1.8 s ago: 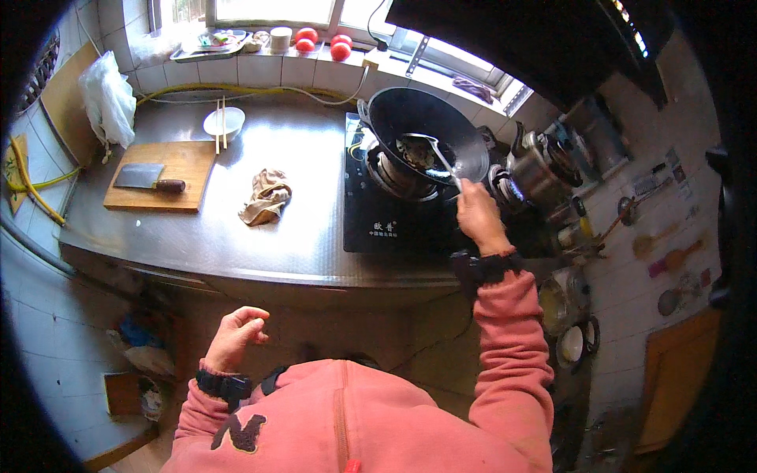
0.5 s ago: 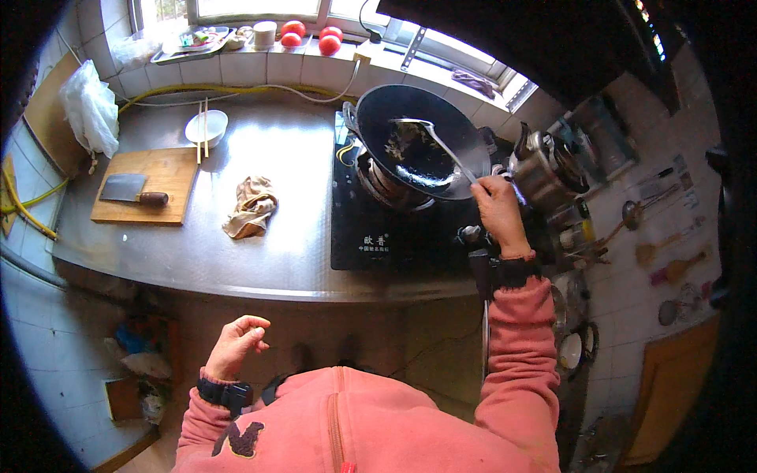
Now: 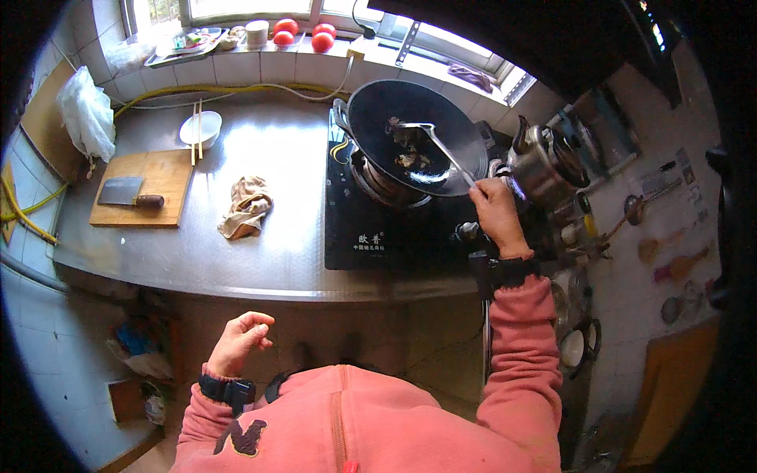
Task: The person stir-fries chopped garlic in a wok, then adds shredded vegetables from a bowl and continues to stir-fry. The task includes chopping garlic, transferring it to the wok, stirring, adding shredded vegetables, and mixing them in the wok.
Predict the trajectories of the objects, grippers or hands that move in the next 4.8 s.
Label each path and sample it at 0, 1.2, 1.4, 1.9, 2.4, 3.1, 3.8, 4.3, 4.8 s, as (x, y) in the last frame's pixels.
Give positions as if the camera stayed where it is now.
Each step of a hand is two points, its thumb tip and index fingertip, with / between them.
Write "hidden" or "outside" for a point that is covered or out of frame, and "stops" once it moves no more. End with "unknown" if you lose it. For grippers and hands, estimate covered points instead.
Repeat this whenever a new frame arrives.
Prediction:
metal spatula: (447, 153) (464, 177) (484, 190) (461, 175) (447, 193) (447, 193) (447, 193) (447, 193) hidden
steel mixing bowl: (568, 298) (568, 298) (568, 298) (568, 298) (568, 298) (566, 315) (554, 326) (550, 349) (573, 407)
shredded pale vegetables: (552, 317) (552, 317) (552, 317) (552, 317) (552, 317) (546, 313) (509, 320) (516, 347) (546, 403)
chopped garlic: (408, 148) (408, 160) (420, 162) (409, 151) (418, 147) (418, 147) (418, 147) hidden hidden
left hand: (266, 329)/(270, 323) (265, 335)/(269, 331) (266, 336)/(270, 332) (268, 339)/(272, 334) (284, 334)/(293, 329) (386, 352)/(388, 348) (474, 330)/(479, 318) (469, 340)/(473, 333) (524, 385)/(527, 379)
right hand: (475, 190)/(480, 193) (505, 214)/(510, 216) (527, 226)/(530, 226) (486, 215)/(487, 216) (511, 304)/(512, 299) (535, 334)/(531, 330) (513, 347)/(509, 344) (510, 384)/(506, 376) (532, 432)/(530, 425)

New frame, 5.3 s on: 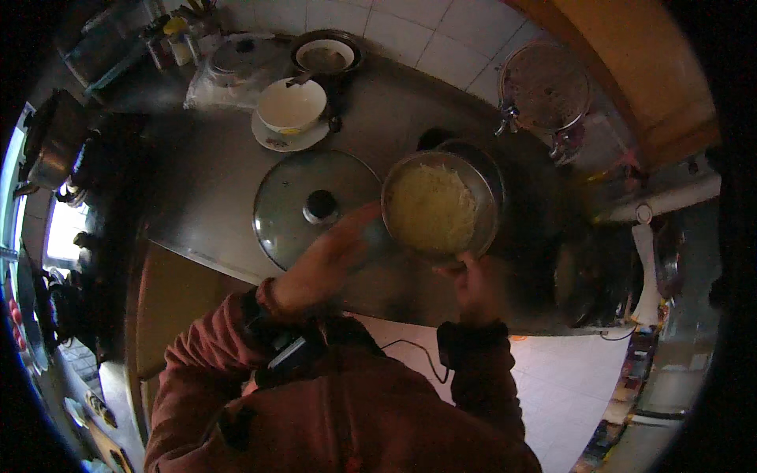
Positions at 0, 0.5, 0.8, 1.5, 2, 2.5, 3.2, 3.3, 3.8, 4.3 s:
steel mixing bowl: (439, 206) (482, 200) (483, 199) (482, 198) (489, 199) (496, 198) (288, 288) (227, 327) (90, 391) (31, 317)
shredded pale vegetables: (431, 209) (481, 203) (480, 201) (484, 199) (492, 200) (499, 199) (311, 251) (260, 278) (91, 344) (42, 288)
left hand: (365, 246)/(377, 208) (455, 213)/(446, 179) (458, 222)/(448, 184) (465, 218)/(460, 186) (473, 223)/(468, 194) (487, 229)/(479, 180) (311, 276)/(325, 236) (264, 290)/(277, 254) (97, 311)/(75, 274) (58, 271)/(43, 235)
right hand: (457, 260)/(453, 245) (485, 254)/(485, 242) (490, 249)/(490, 238) (497, 240)/(494, 229) (505, 236)/(507, 220) (508, 242)/(509, 226) (348, 262)/(342, 247) (308, 278)/(301, 261) (151, 320)/(145, 295) (98, 273)/(98, 260)

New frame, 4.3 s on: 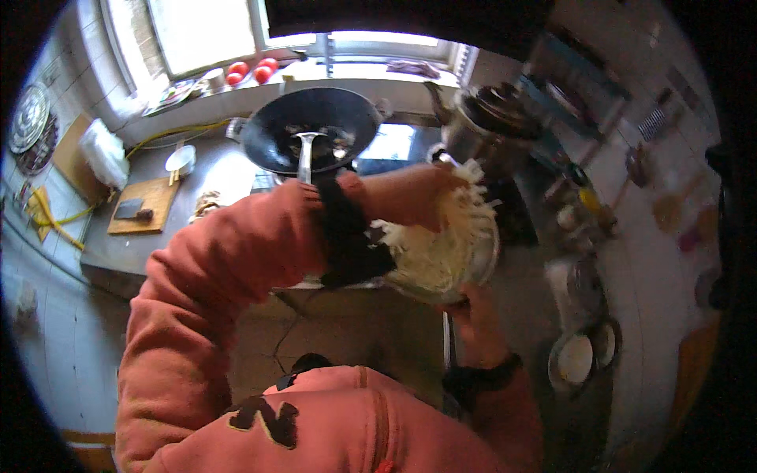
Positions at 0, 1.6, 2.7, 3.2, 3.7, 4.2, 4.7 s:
steel mixing bowl: (438, 242) (432, 219) (414, 228) (418, 217) stops
shredded pale vegetables: (440, 231) (429, 233) (415, 250) (424, 235) (431, 190) (420, 179) (326, 103)
left hand: (436, 231)/(462, 195) (429, 209)/(445, 203) (388, 276)/(421, 260) (401, 240)/(429, 228) (418, 200)/(446, 181) (411, 189)/(437, 173) (325, 117)/(337, 102)
right hand: (454, 291)/(451, 277) (450, 271)/(449, 253) (441, 268)/(439, 262) (439, 259)/(433, 249) (440, 251)/(432, 238) (437, 248)/(433, 234) (446, 260)/(447, 250)

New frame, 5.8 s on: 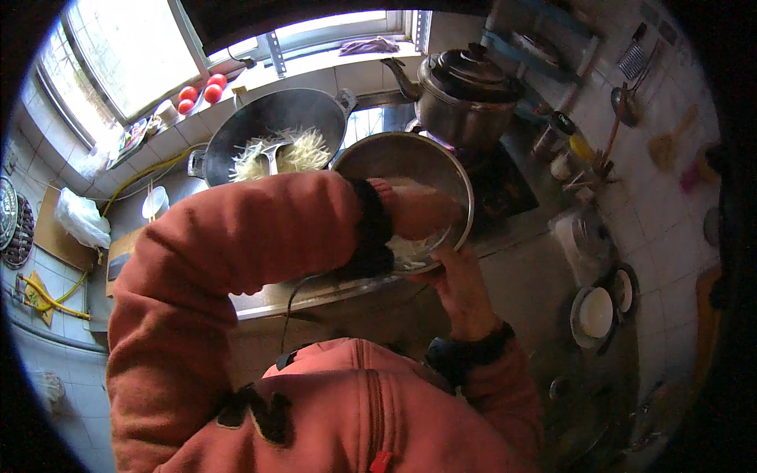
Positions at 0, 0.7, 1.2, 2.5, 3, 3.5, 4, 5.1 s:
steel mixing bowl: (402, 201) (400, 207) (406, 204) (413, 206) (417, 190) (388, 143) (347, 104) (332, 120)
left hand: (382, 253)/(381, 268) (379, 242)/(402, 237) (400, 287)/(414, 263) (386, 144)/(387, 137) (284, 133)/(291, 107) (348, 205)/(369, 200) (269, 101)/(278, 97) (326, 175)/(333, 172)
right hand: (434, 248)/(426, 233) (435, 246)/(427, 235) (439, 243)/(437, 240) (448, 250)/(438, 248) (455, 233)/(453, 227) (434, 184)/(420, 179) (391, 133)/(381, 136) (368, 144)/(365, 141)

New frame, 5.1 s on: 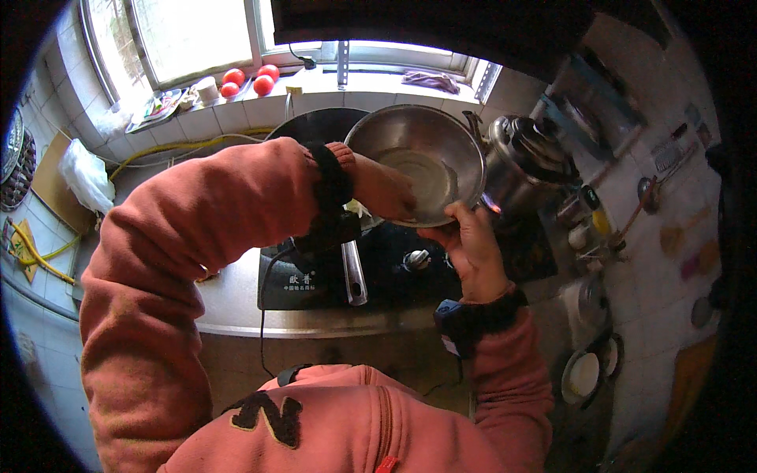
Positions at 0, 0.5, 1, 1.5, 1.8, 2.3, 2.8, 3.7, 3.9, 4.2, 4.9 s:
steel mixing bowl: (415, 166) (409, 145) (406, 144) (411, 148) (413, 152) (411, 152) (408, 159) (414, 151) (414, 152) (408, 157) (407, 156)
left hand: (392, 218)/(397, 214) (370, 183)/(368, 181) (322, 160)/(326, 159) (379, 193)/(395, 194) (370, 190)/(376, 191) (336, 144)/(348, 144) (391, 213)/(398, 208) (322, 170)/(330, 166) (351, 151)/(367, 150) (380, 189)/(398, 191) (345, 187)/(354, 188)
right hand: (449, 202)/(442, 195) (439, 177)/(430, 175) (438, 176)/(429, 170) (445, 184)/(438, 176) (444, 185)/(437, 176) (444, 187)/(437, 177) (443, 190)/(436, 182) (444, 185)/(438, 177) (444, 188)/(439, 177) (444, 194)/(436, 184) (438, 189)/(430, 182)

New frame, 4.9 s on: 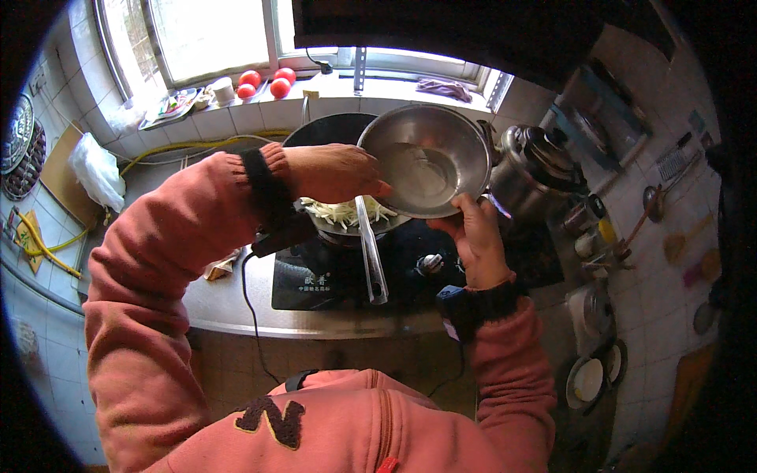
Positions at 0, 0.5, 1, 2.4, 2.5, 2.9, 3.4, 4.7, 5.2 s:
steel mixing bowl: (425, 162) (425, 159) (421, 164) (418, 160) (416, 161) (415, 160) (435, 158) (570, 460) outside
left hand: (365, 190)/(374, 192) (371, 167)/(374, 170) (432, 207)/(402, 216) (412, 199)/(407, 204) (411, 207)/(402, 211) (388, 201)/(365, 203) (317, 180)/(333, 177) (307, 138)/(318, 124) (308, 161)/(327, 142)
right hand: (454, 195)/(446, 188) (453, 195)/(446, 186) (454, 197)/(447, 188) (451, 194)/(445, 187) (451, 193)/(445, 186) (447, 192)/(442, 185) (466, 192)/(462, 182) outside outside

